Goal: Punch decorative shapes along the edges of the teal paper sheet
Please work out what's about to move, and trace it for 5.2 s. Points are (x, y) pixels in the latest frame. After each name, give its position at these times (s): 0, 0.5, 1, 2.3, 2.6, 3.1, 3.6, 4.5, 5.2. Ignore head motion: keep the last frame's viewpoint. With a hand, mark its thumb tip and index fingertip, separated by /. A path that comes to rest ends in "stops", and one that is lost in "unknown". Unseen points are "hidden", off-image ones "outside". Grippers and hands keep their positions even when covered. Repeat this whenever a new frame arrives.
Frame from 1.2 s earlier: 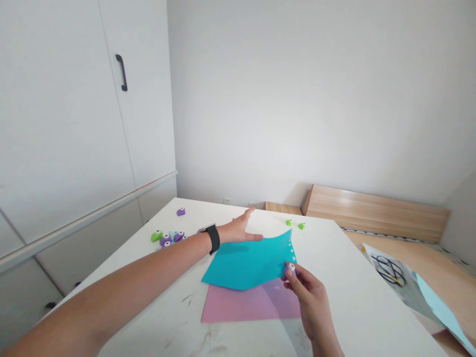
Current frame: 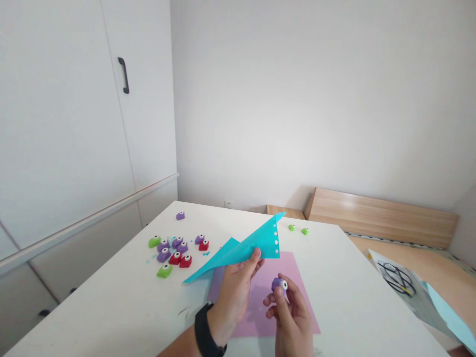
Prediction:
teal paper sheet: (242, 249) (240, 260) (237, 262) (239, 261) (239, 262) (239, 261) (241, 261) hidden (241, 262)
purple craft punch: (280, 286) (280, 288) (288, 287) (291, 286) (292, 287) (292, 286) (284, 282) (278, 283) (282, 282)
left hand: (259, 252)/(261, 251) (270, 269)/(268, 275) (271, 272)/(272, 275) (270, 272)/(272, 271) (270, 273)/(272, 272) (270, 273)/(273, 272) (273, 273)/(277, 274) unknown
right hand: (279, 289)/(280, 277) (274, 292)/(283, 281) (283, 290)/(290, 285) (285, 288)/(296, 284) (285, 289)/(296, 285) (285, 290)/(296, 285) (287, 290)/(291, 279) (281, 290)/(277, 280) (279, 292)/(278, 278)

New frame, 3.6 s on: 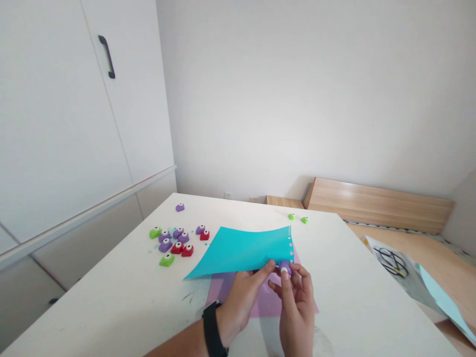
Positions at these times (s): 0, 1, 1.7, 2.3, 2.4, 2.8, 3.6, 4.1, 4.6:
purple craft punch: (285, 269) (279, 270) (283, 269) (284, 267) (284, 267) (284, 266) (284, 266) (282, 266) (301, 264)
right hand: (288, 276)/(291, 266) (282, 277)/(278, 267) (280, 278)/(279, 265) (285, 274)/(280, 264) (285, 274)/(280, 265) (285, 272)/(279, 264) (285, 270)/(281, 273) (282, 271)/(284, 257) (304, 267)/(299, 262)

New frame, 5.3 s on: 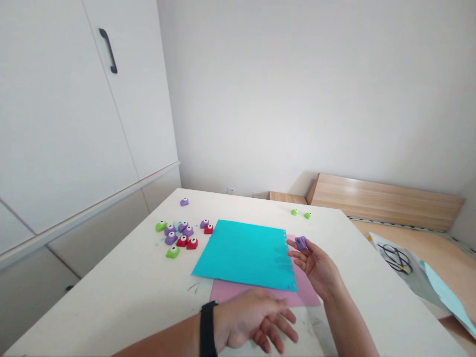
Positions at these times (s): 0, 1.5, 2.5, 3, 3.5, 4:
purple craft punch: (301, 243) (192, 251) (190, 249) hidden hidden hidden
green craft punch: (307, 215) (307, 215) (306, 214) (306, 225) (306, 233) (311, 252)
left hand: (287, 294)/(293, 313) (170, 264)/(176, 266) (268, 288)/(282, 248) (260, 240)/(258, 216) (257, 227)/(257, 224) (253, 215)/(253, 218)
right hand: (304, 240)/(296, 240) (187, 257)/(195, 247) (308, 217)/(307, 211) (308, 227)/(309, 223) (303, 237)/(303, 234) (309, 253)/(308, 247)

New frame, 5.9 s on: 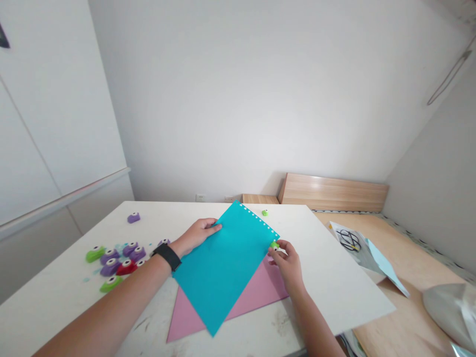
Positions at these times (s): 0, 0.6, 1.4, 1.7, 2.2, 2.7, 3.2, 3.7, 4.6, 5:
right hand: (272, 248)/(276, 243) (275, 247)/(272, 244) (278, 249)/(276, 243) (278, 249)/(276, 243) (276, 251)/(275, 246) (274, 252)/(274, 249) (275, 252)/(274, 252) (274, 254)/(274, 254) stops

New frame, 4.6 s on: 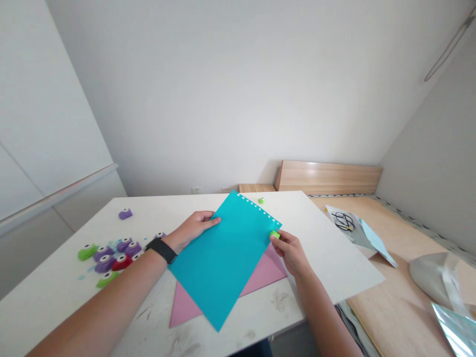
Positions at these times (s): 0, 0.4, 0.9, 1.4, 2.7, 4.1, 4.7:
teal paper sheet: (225, 255) (225, 254) (212, 250) (213, 270) stops
green craft punch: (274, 235) (275, 236) (283, 232) (277, 234) (161, 241) (170, 247) (170, 247)
green craft punch: (261, 200) (261, 200) (261, 200) (261, 200) (261, 200) (261, 203) (274, 217)
left hand: (222, 219)/(223, 223) (223, 219)/(223, 223) (215, 214)/(216, 214) (235, 231)/(239, 216) (133, 249)/(140, 247) (184, 314)/(197, 273) (242, 281)/(246, 247)
right hand: (272, 238)/(272, 239) (272, 238)/(272, 241) (287, 227)/(280, 230) (280, 227)/(271, 233) (155, 232)/(160, 245) (262, 204)/(260, 200) (271, 218)/(272, 218)

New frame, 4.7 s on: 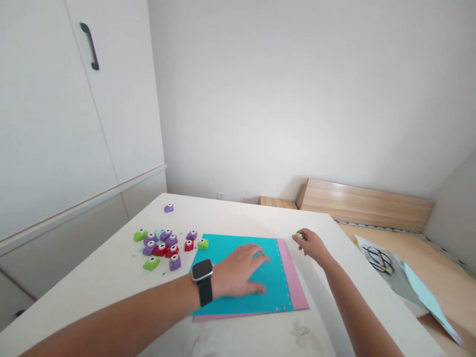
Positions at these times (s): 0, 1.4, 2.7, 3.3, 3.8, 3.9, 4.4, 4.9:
teal paper sheet: (242, 272) (241, 259) (245, 260) (245, 259) (246, 259) (246, 259) stops
green craft punch: (299, 236) (291, 273) (290, 268) (292, 264) (289, 261) stops
left hand: (265, 296)/(270, 261) (246, 222)/(247, 223) stops
right hand: (295, 236)/(296, 237) (286, 275)/(287, 272) (286, 271)/(292, 269) (293, 266)/(294, 264) (291, 264)/(292, 260) (288, 264)/(290, 258) (286, 262)/(288, 261) (285, 259)/(285, 264)

